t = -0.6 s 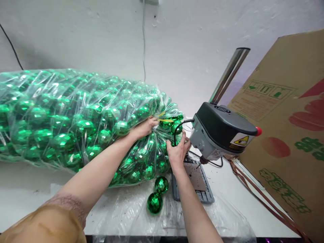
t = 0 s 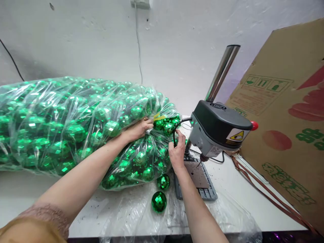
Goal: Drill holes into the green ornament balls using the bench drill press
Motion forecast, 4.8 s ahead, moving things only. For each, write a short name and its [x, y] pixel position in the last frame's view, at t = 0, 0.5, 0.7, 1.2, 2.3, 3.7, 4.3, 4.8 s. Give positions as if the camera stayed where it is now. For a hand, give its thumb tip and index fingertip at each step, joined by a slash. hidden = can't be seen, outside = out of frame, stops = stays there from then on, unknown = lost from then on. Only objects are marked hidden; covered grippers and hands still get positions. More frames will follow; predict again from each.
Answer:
large clear bag of green balls: [89, 130] [87, 130] [86, 130] [86, 130] [89, 132] [88, 133] [93, 134] [95, 134]
left hand: [143, 129]/[148, 132] [141, 129]/[145, 134] [140, 130]/[145, 135] [141, 136]/[143, 141] [144, 146]/[143, 149] [152, 205]/[158, 186] [159, 229]/[166, 208] [157, 209]/[169, 196]
right hand: [174, 143]/[175, 129] [176, 143]/[176, 131] [174, 140]/[177, 134] [174, 143]/[178, 139] unknown

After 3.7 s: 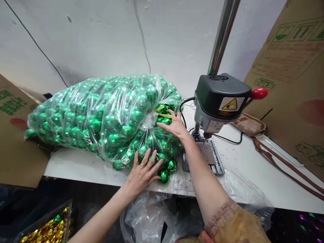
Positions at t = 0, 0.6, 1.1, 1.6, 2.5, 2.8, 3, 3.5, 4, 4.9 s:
large clear bag of green balls: [106, 120] [111, 121] [117, 120] stops
green faceted ornament ball: [164, 175] [164, 175] [165, 172] [168, 173] [167, 174] [185, 187] [198, 170] [185, 146] [182, 145] [188, 162]
green faceted ornament ball: hidden hidden hidden hidden [180, 127] [189, 156] [234, 159] [233, 161] [239, 160] [229, 156]
green faceted ornament ball: hidden hidden hidden hidden hidden [197, 164] [242, 170] [241, 173] [248, 173] [237, 162]
left hand: [159, 174]/[163, 160] [164, 191]/[169, 176] [164, 178]/[174, 169] [171, 178]/[176, 168] [173, 175]/[174, 170] [195, 195]/[194, 187] [204, 174]/[203, 168] [188, 148]/[189, 137] [184, 148]/[183, 140] [191, 163]/[189, 153]
right hand: [158, 124]/[167, 111] [164, 124]/[172, 114] [169, 124]/[174, 116] unknown

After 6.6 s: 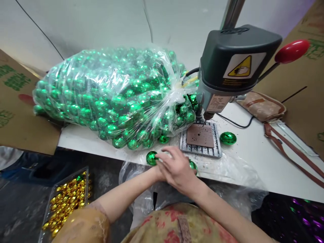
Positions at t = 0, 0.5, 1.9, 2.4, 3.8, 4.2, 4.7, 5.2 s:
green faceted ornament ball: [152, 158] [170, 153] [173, 145] stops
green faceted ornament ball: [192, 166] hidden [200, 156] [192, 129] [201, 131] stops
drill press lever with red knob: [292, 52] [292, 52] [292, 52] [292, 52] hidden [304, 68] [288, 104] [280, 113]
left hand: [181, 162]/[181, 153] [187, 172]/[189, 167] [193, 166]/[199, 157] [198, 131]/[192, 122] [206, 134]/[200, 124] stops
right hand: [158, 164]/[155, 156] [166, 156]/[166, 146] [199, 159]/[204, 150] [316, 73]/[323, 69] unknown

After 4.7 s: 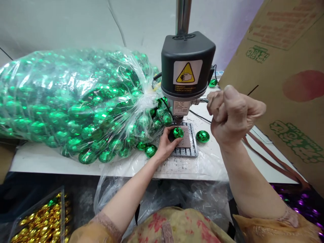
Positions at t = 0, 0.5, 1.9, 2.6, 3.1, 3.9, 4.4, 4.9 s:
green faceted ornament ball: [151, 151] [151, 151] [151, 151] [151, 151] [151, 151] [151, 151] [155, 155] [168, 136]
green faceted ornament ball: [177, 134] [177, 134] [181, 163] hidden hidden hidden hidden hidden
drill press lever with red knob: [230, 109] [228, 118] [238, 83] [239, 82] [241, 83] [239, 86] [240, 84] [241, 84]
left hand: [182, 138]/[176, 127] [183, 138]/[176, 127] [185, 170]/[181, 157] [173, 210]/[170, 211] [163, 207]/[160, 201] [168, 171]/[164, 172] [158, 162]/[162, 152] [168, 134]/[165, 127]
right hand: [223, 90]/[220, 121] [221, 105]/[221, 126] [225, 58]/[225, 95] [250, 61]/[229, 87] [253, 60]/[232, 89] [237, 58]/[230, 93] [238, 61]/[228, 94] [243, 58]/[229, 94]

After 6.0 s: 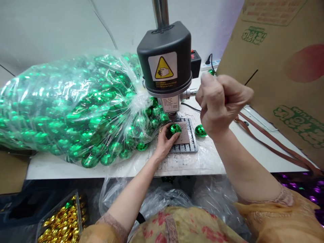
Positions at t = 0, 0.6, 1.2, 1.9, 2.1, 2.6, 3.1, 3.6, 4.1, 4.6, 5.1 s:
green faceted ornament ball: [175, 130] [174, 130] [174, 130] [170, 185] hidden hidden hidden hidden hidden hidden hidden
green faceted ornament ball: [142, 146] [142, 146] [142, 146] [142, 146] [142, 146] [155, 151] [168, 131] [173, 127] [175, 128] stops
drill press lever with red knob: [222, 96] [218, 110] [214, 119] [223, 73] [223, 74] [223, 73] [224, 72] [225, 72] [225, 73] [222, 87] [217, 105]
left hand: [179, 132]/[173, 123] [179, 132]/[174, 124] [179, 132]/[174, 124] [168, 183]/[168, 175] [146, 149]/[145, 144] [158, 151]/[153, 144] [167, 132]/[163, 126] [174, 129]/[168, 119] [179, 133]/[172, 123] stops
right hand: [203, 72]/[211, 104] [203, 97]/[215, 118] [200, 105]/[211, 123] [208, 49]/[217, 83] [207, 50]/[217, 84] [207, 50]/[217, 85] [208, 43]/[215, 83] [205, 45]/[213, 85] [206, 47]/[215, 85] [206, 65]/[214, 98] [204, 92]/[210, 115]

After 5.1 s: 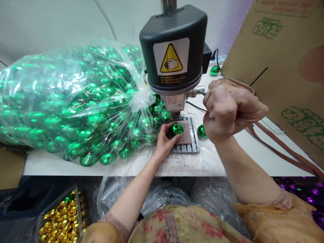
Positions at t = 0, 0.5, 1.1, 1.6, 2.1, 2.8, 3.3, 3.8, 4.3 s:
green faceted ornament ball: [201, 131] [201, 131] [201, 131] [201, 131] [210, 131] [173, 127] [175, 128] stops
drill press lever with red knob: [230, 107] [225, 118] [244, 67] [250, 60] [249, 60] [248, 61] [250, 61] [241, 86] [231, 107]
left hand: [182, 134]/[174, 124] [182, 134]/[174, 124] [180, 136]/[172, 129] [191, 191]/[197, 185] [208, 139]/[213, 128] [176, 130]/[170, 121] [179, 132]/[174, 121] [182, 133]/[175, 122] [182, 133]/[175, 122]
right hand: [218, 91]/[219, 116] [210, 106]/[223, 125] [218, 41]/[227, 85] [225, 20]/[233, 74] [218, 26]/[237, 73] [222, 18]/[234, 74] [225, 13]/[238, 71] [223, 60]/[225, 100] [218, 90]/[224, 117]

